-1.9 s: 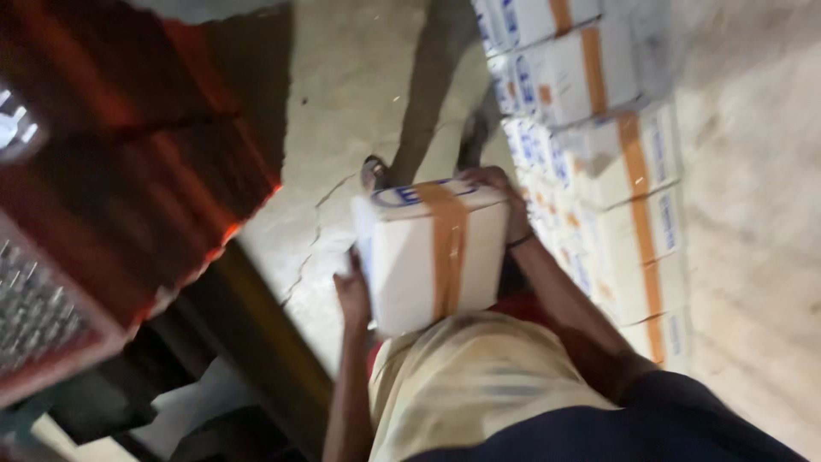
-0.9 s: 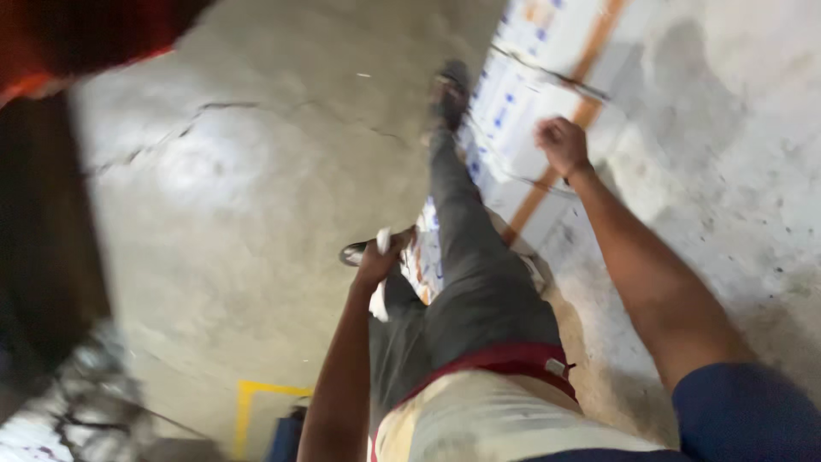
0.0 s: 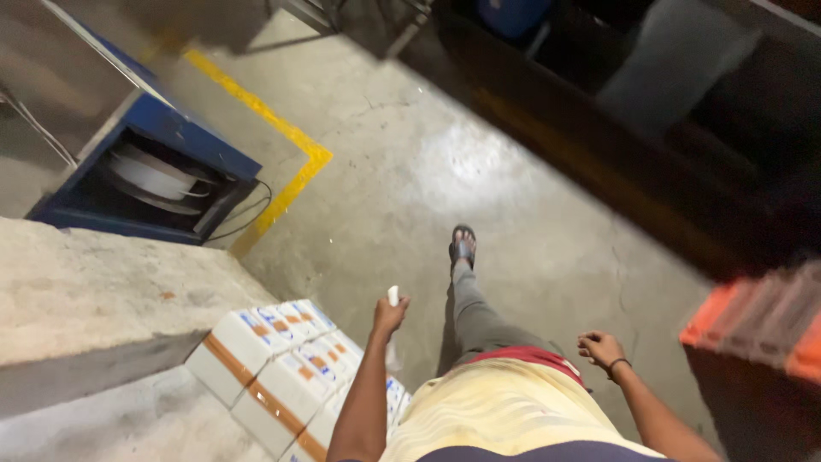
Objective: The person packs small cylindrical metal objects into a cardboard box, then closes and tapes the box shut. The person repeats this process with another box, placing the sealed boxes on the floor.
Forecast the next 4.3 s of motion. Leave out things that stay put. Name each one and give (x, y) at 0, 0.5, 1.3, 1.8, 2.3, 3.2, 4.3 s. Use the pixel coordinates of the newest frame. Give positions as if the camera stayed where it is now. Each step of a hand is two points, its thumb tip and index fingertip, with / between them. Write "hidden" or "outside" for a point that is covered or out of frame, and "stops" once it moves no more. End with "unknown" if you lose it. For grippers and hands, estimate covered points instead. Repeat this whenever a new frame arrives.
white bundle of plastic bags: (393, 314) (364, 276) outside outside outside outside outside
left hand: (415, 288)/(413, 292) (382, 261)/(377, 273) outside outside outside outside outside
right hand: (567, 326)/(563, 327) (447, 111)/(445, 112) outside outside outside outside outside

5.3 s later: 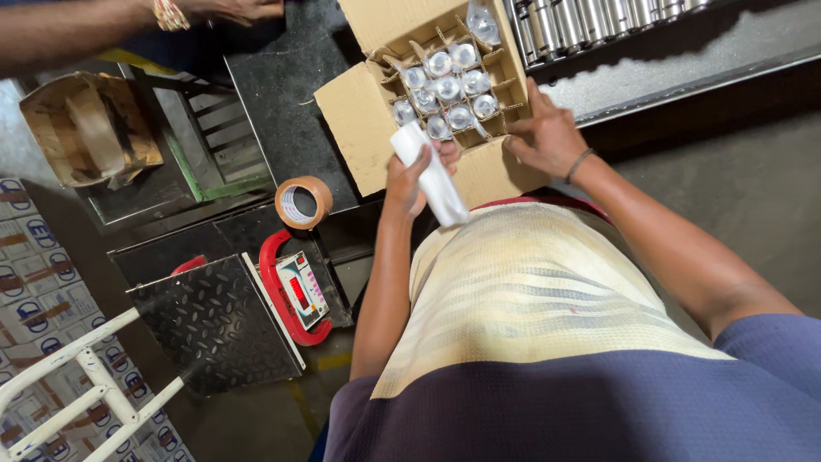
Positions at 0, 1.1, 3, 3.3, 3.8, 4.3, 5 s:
white bundle of plastic bags: (428, 173) (476, 105) (470, 105) (479, 105) (409, 185) (474, 159) (477, 105)
steel cylinder: hidden hidden hidden (558, 90) (499, 141) hidden hidden
clear plastic bag: hidden (516, 81) (516, 84) (514, 76) (459, 129) hidden hidden
clear plastic bag: hidden hidden hidden hidden hidden (456, 104) (491, 85)
left hand: (430, 145)/(437, 138) (500, 94)/(491, 101) (493, 100)/(486, 103) (504, 98)/(495, 92) (395, 145)/(407, 154) (458, 132)/(459, 119) (498, 105)/(494, 113)
right hand: (509, 137)/(510, 129) outside unknown

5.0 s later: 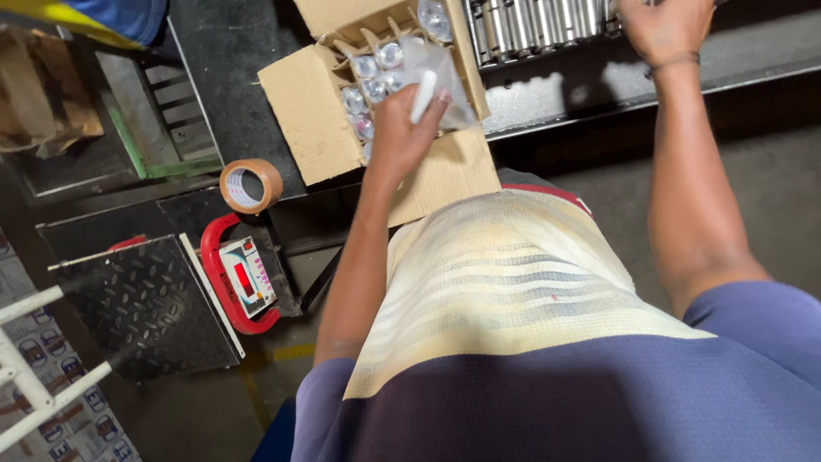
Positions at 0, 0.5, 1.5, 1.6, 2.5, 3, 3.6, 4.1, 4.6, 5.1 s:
white bundle of plastic bags: (422, 99) (444, 138) (370, 173) (379, 174) (418, 92) (420, 96) (397, 154) (383, 175) (440, 152) (436, 104)
steel cylinder: hidden (478, 72) (459, 124) (427, 135) hidden hidden hidden hidden hidden hidden
steel cylinder: hidden hidden hidden hidden hidden (507, 88) (459, 155) (437, 120) hidden hidden
clear plastic bag: (436, 80) (402, 127) (444, 118) (427, 135) hidden hidden hidden hidden hidden hidden
clear plastic bag: hidden hidden hidden hidden (429, 66) (434, 53) (447, 137) (437, 120) hidden hidden
clear plastic bag: hidden hidden hidden hidden hidden hidden hidden hidden (431, 91) (462, 80)
left hand: (442, 101)/(439, 108) (451, 141)/(450, 126) (367, 126)/(373, 140) (375, 136)/(379, 142) (445, 95)/(437, 97) (448, 93)/(448, 100) (403, 112)/(406, 120) (382, 134)/(383, 126) (421, 112)/(426, 102) (454, 103)/(454, 109)

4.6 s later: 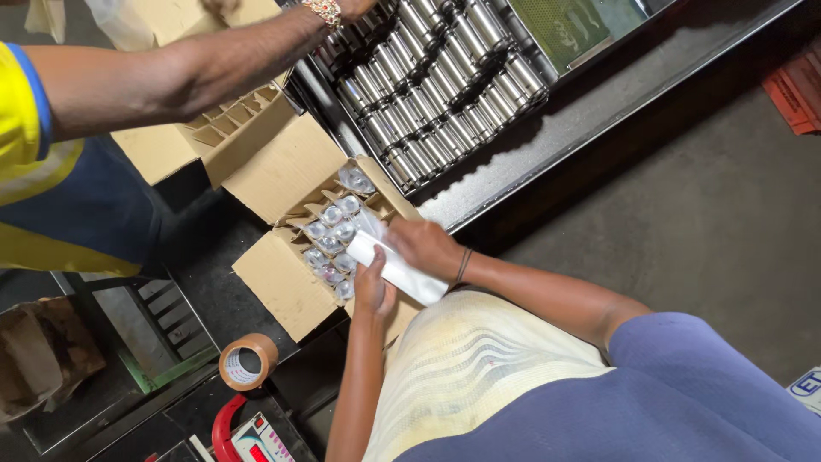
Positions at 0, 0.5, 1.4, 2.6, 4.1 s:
white bundle of plastic bags: (398, 269) (376, 237) (395, 251) (366, 295) (385, 266)
clear plastic bag: (372, 227) (389, 213) (352, 247) (419, 237) hidden
left hand: (371, 245)/(374, 235) (390, 231)/(392, 235) (408, 236)/(414, 247) (351, 262)/(358, 267) (359, 247)/(356, 234)
right hand: (388, 238)/(387, 227) (450, 190)/(455, 143) (412, 235)/(404, 229) (414, 246)/(405, 230) (377, 232)/(386, 233)

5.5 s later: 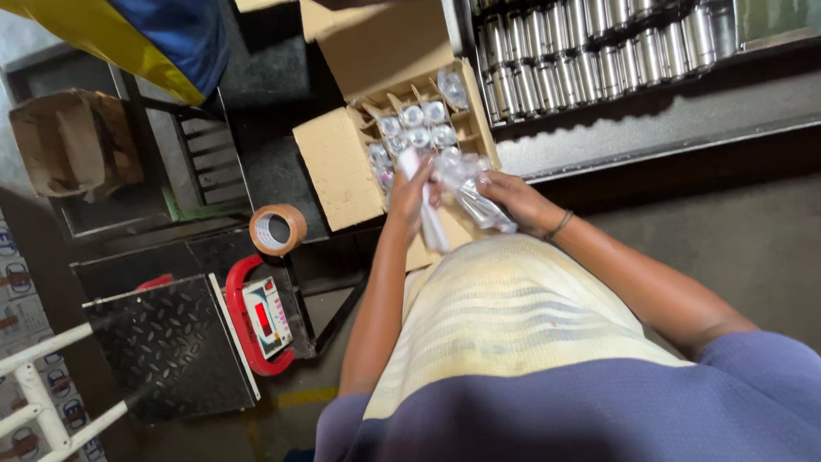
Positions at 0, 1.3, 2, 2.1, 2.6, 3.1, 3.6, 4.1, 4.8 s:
white bundle of plastic bags: (422, 199) (454, 156) (454, 157) (455, 152) (418, 197) (418, 204) (427, 150) (467, 155) (452, 159)
steel cylinder: (481, 203) hidden hidden hidden hidden (474, 147) stops
steel cylinder: hidden hidden (610, 69) (540, 131) (470, 165) (463, 124) stops
clear plastic bag: (467, 184) hidden hidden hidden hidden (474, 147) stops
clear plastic bag: hidden (474, 187) (482, 143) (484, 136) (459, 149) (463, 124) stops
clear plastic bag: hidden hidden hidden hidden hidden hidden (480, 167) (511, 137) (494, 137)
left hand: (430, 158)/(434, 168) (472, 156)/(465, 157) (472, 153)/(468, 164) (474, 147)/(472, 158) (416, 152)/(421, 162) (418, 181)/(425, 177) (454, 151)/(453, 161) (495, 163)/(486, 158) (469, 157)/(456, 167)
right hand: (480, 177)/(469, 168) (481, 169)/(478, 140) (614, 85)/(618, 102) (569, 120)/(559, 132) (473, 162)/(471, 141) (450, 138)/(471, 116) (488, 162)/(489, 143) (531, 152)/(532, 83) (529, 142)/(551, 93)

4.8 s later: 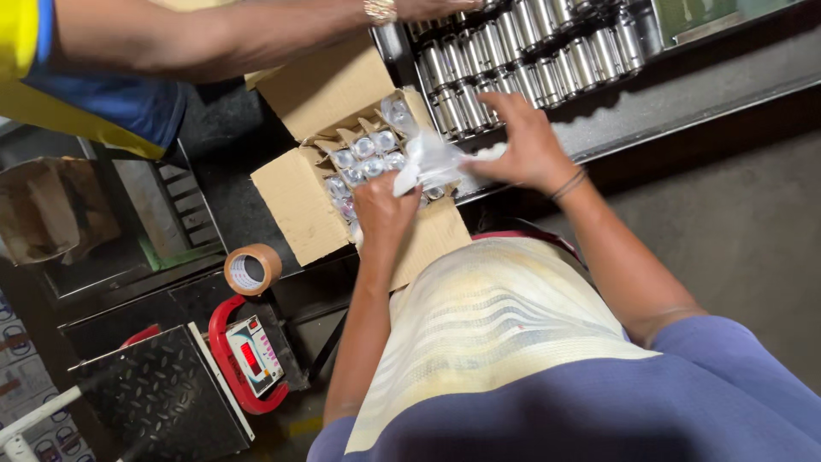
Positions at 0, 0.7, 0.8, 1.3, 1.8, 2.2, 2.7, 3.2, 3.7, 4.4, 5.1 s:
white bundle of plastic bags: (405, 182) (465, 195) (417, 197) (382, 240) (380, 239) (386, 224) (405, 170) (388, 178) (399, 195) (373, 252) (396, 165)
steel cylinder: hidden (423, 168) (448, 175) (408, 122) (413, 118) (410, 122) (406, 127) stops
steel cylinder: hidden hidden hidden hidden hidden hidden hidden outside (428, 168) (339, 155) hidden
steel cylinder: (399, 115) (399, 115) (399, 115) (402, 104) (405, 95) (396, 103) stops
clear plastic bag: (439, 159) (421, 169) (433, 178) (400, 118) (413, 118) (410, 122) (406, 127) stops
clear plastic bag: hidden hidden hidden hidden hidden hidden (452, 175) (411, 163) (419, 176) (339, 155) hidden
left hand: (421, 179)/(411, 189) (452, 197)/(453, 185) (437, 181)/(441, 186) (375, 208)/(381, 213) (373, 204)/(376, 213) (389, 202)/(392, 194) (417, 174)/(414, 168) (404, 173)/(401, 183) (406, 181)/(410, 177) (362, 230)/(371, 222) (408, 166)/(401, 168)
right hand: (479, 157)/(493, 108) (467, 183)/(458, 164) (452, 186)/(443, 168) (426, 135)/(420, 115) (417, 124)/(430, 115) (399, 146)/(408, 118) (439, 184)/(440, 158) outside/(597, 12) (430, 166)/(426, 169) (342, 158)/(326, 139) (441, 170)/(439, 146)

